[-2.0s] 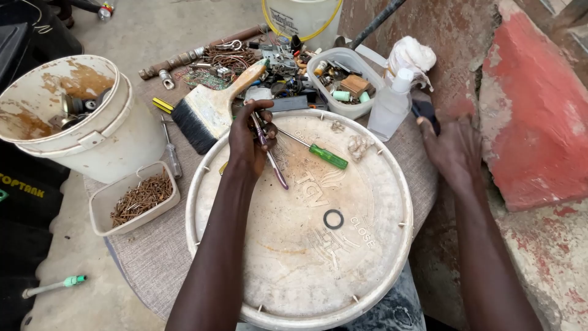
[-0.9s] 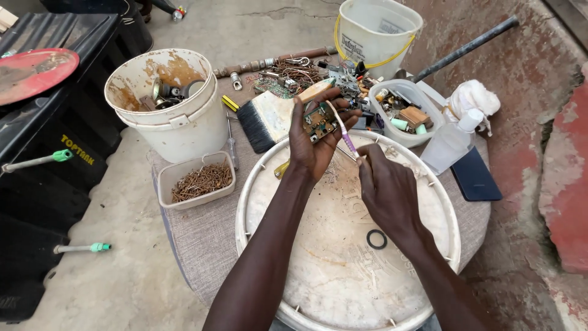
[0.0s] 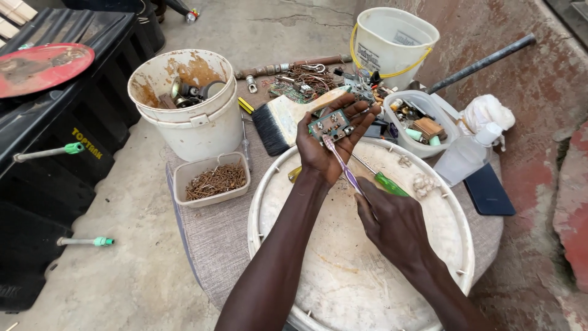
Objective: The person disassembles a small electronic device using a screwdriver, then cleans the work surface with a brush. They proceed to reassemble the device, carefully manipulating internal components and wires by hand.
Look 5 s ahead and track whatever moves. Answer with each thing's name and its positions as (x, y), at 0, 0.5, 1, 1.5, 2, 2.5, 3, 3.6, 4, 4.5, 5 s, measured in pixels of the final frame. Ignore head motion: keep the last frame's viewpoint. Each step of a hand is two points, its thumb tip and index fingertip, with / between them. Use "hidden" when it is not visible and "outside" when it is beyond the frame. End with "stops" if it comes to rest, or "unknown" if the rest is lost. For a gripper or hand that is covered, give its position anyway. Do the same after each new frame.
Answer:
small green circuit board: (330, 126) (345, 131) (340, 132) (341, 136) (331, 134) (330, 126) (329, 124) (325, 175) (358, 186) (323, 168) (321, 148)
purple and white toothbrush: (347, 171) (348, 159) (349, 158) (347, 157) (354, 154) (370, 148) (346, 179) (368, 198) (399, 157) (368, 184) (366, 151)
left hand: (309, 109)/(351, 94) (326, 115)/(358, 111) (320, 113)/(357, 111) (322, 118)/(359, 117) (319, 113)/(361, 107) (313, 109)/(354, 97) (310, 111)/(347, 101) (316, 155)/(323, 155) (354, 196)/(346, 176) (324, 181)/(320, 154) (317, 163)/(316, 137)
right hand: (355, 196)/(351, 181) (358, 182)/(354, 171) (357, 182)/(352, 169) (354, 181)/(350, 178) (361, 177)/(360, 163) (382, 175)/(376, 158) (355, 206)/(353, 192) (375, 227)/(369, 205) (380, 177)/(379, 188) (366, 187)/(363, 185) (369, 155)/(367, 158)

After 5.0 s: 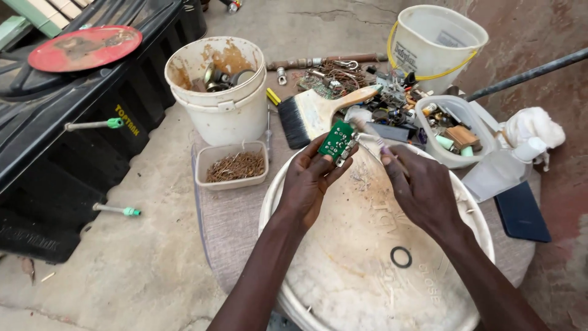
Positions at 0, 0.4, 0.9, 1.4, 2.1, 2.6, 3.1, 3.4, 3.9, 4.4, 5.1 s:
small green circuit board: (338, 143) (338, 139) (332, 141) (337, 142) (337, 153) (333, 152) (353, 157) (359, 163) (345, 154) (339, 159) (347, 155)
purple and white toothbrush: (384, 150) (377, 152) (366, 170) (367, 168) (377, 162) (395, 142) (391, 128) (393, 137) (395, 174) (371, 171) (365, 185)
left hand: (332, 157)/(334, 131) (330, 155)/(331, 132) (321, 157)/(324, 136) (330, 156)/(329, 138) (333, 166)/(332, 149) (330, 166)/(328, 150) (350, 167)/(338, 133) (342, 148)/(364, 156) (350, 167)/(345, 135) (348, 171)/(341, 134) (347, 175)/(338, 137)
right hand: (386, 154)/(384, 157) (391, 156)/(384, 158) (378, 176)/(370, 175) (376, 175)/(376, 175) (385, 167)/(385, 180) (400, 150)/(399, 154) (368, 154)/(369, 154) (375, 159)/(377, 153) (402, 193)/(391, 180) (379, 185)/(377, 173) (370, 200)/(368, 191)

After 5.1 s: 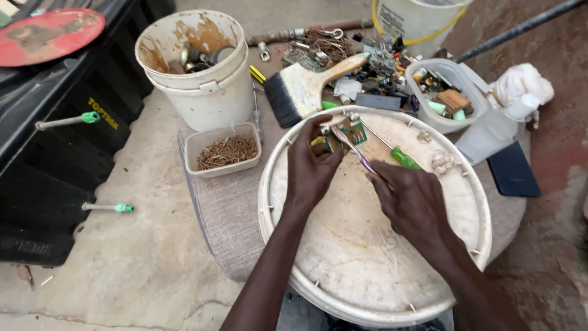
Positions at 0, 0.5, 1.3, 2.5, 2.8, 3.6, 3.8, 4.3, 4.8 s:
small green circuit board: (344, 132) (321, 124) (340, 126) outside outside hidden hidden hidden hidden
purple and white toothbrush: (364, 161) (386, 163) (379, 175) stops
left hand: (344, 152)/(333, 114) (325, 136)/(308, 116) (335, 138)/(325, 107) (379, 76)/(382, 59) (371, 88)/(380, 80) (377, 109)/(378, 95) (376, 111)/(377, 98) (375, 111)/(375, 100) (378, 103)/(375, 108)
right hand: (370, 176)/(367, 166) (395, 181)/(390, 164) (357, 130)/(351, 128) outside outside outside (398, 35)/(384, 28) (386, 74)/(371, 38) outside

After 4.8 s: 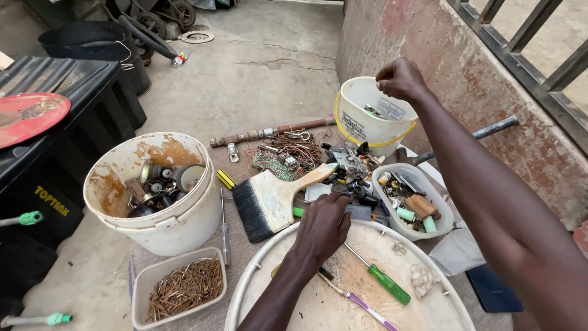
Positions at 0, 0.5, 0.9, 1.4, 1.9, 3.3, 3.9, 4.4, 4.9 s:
clear hand sanitizer bottle: (457, 252) (457, 252) (457, 252) (457, 252) (457, 252) (457, 252) (461, 243) (460, 237) (465, 248)
grey metal cassette mechanism: (347, 162) (347, 162) (347, 162) (347, 162) (347, 162) (364, 151) (357, 179) (357, 168) (336, 174)
left hand: (344, 212)/(342, 217) (344, 209)/(339, 214) (342, 211)/(339, 212) (340, 209)/(338, 215) (337, 210)/(334, 210) (343, 204)/(342, 185) (352, 219)/(350, 175) (368, 187)/(351, 170) (323, 177)/(312, 163)
right hand: (378, 87)/(375, 83) (373, 119)/(371, 112) (366, 114)/(371, 108) (376, 111)/(371, 109) (356, 94)/(356, 97) (370, 147)/(372, 148) (454, 220)/(477, 197) (450, 237)/(469, 211) (455, 259)/(476, 231)

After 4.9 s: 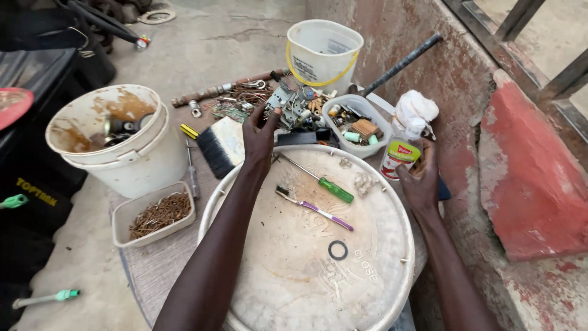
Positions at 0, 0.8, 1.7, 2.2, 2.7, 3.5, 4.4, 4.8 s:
grey metal cassette mechanism: (288, 106) (287, 131) (302, 140) (303, 141) (303, 143) (301, 147) (291, 141) (274, 127)
left hand: (276, 109)/(268, 101) (263, 127)/(269, 118) (287, 121)/(295, 124) (294, 125)/(299, 128) (293, 126)/(296, 135) (285, 119)/(290, 133) (272, 115)/(304, 123) (261, 119)/(270, 110)
right hand: (399, 167)/(414, 139) (307, 141)/(305, 117) (322, 133)/(315, 128) (330, 127)/(319, 145) (333, 125)/(322, 151) (336, 128)/(324, 128) (307, 121)/(296, 104) (283, 111)/(290, 111)

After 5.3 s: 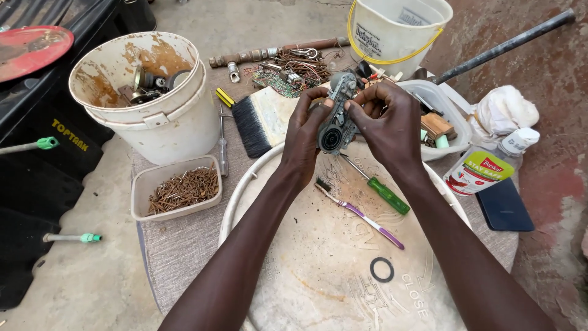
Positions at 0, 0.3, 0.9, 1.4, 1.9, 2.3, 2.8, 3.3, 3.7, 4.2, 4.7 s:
grey metal cassette mechanism: (337, 114) (338, 118) (337, 118) (316, 109) (307, 104) (292, 95) (285, 95) (276, 90) (270, 95) (285, 98) (293, 101)
thin black rubber belt: hidden hidden hidden (351, 104) (344, 121) (363, 153) (344, 156) (327, 160) (343, 138) (331, 151) (333, 154)
yellow-handled screwdriver: hidden hidden hidden hidden (294, 163) (294, 163) (286, 177) (301, 151) (329, 119) (316, 128) (316, 138)
left hand: (332, 102)/(332, 93) (336, 105)/(336, 98) (331, 105)/(331, 98) (299, 94)/(304, 99) (283, 89)/(299, 86) (273, 83)/(286, 82) (260, 83)/(279, 82) (264, 82)/(265, 80) (263, 87)/(259, 89) (294, 95)/(275, 89) (320, 112)/(280, 90)
right hand: (348, 104)/(353, 103) (355, 107)/(355, 106) (364, 97)/(362, 96) (356, 103)/(360, 108) (349, 103)/(353, 108) (355, 130)/(345, 117) (300, 170)/(295, 169) (311, 147)/(310, 147) (341, 114)/(333, 110) (327, 131)/(318, 125) (328, 134)/(320, 130)

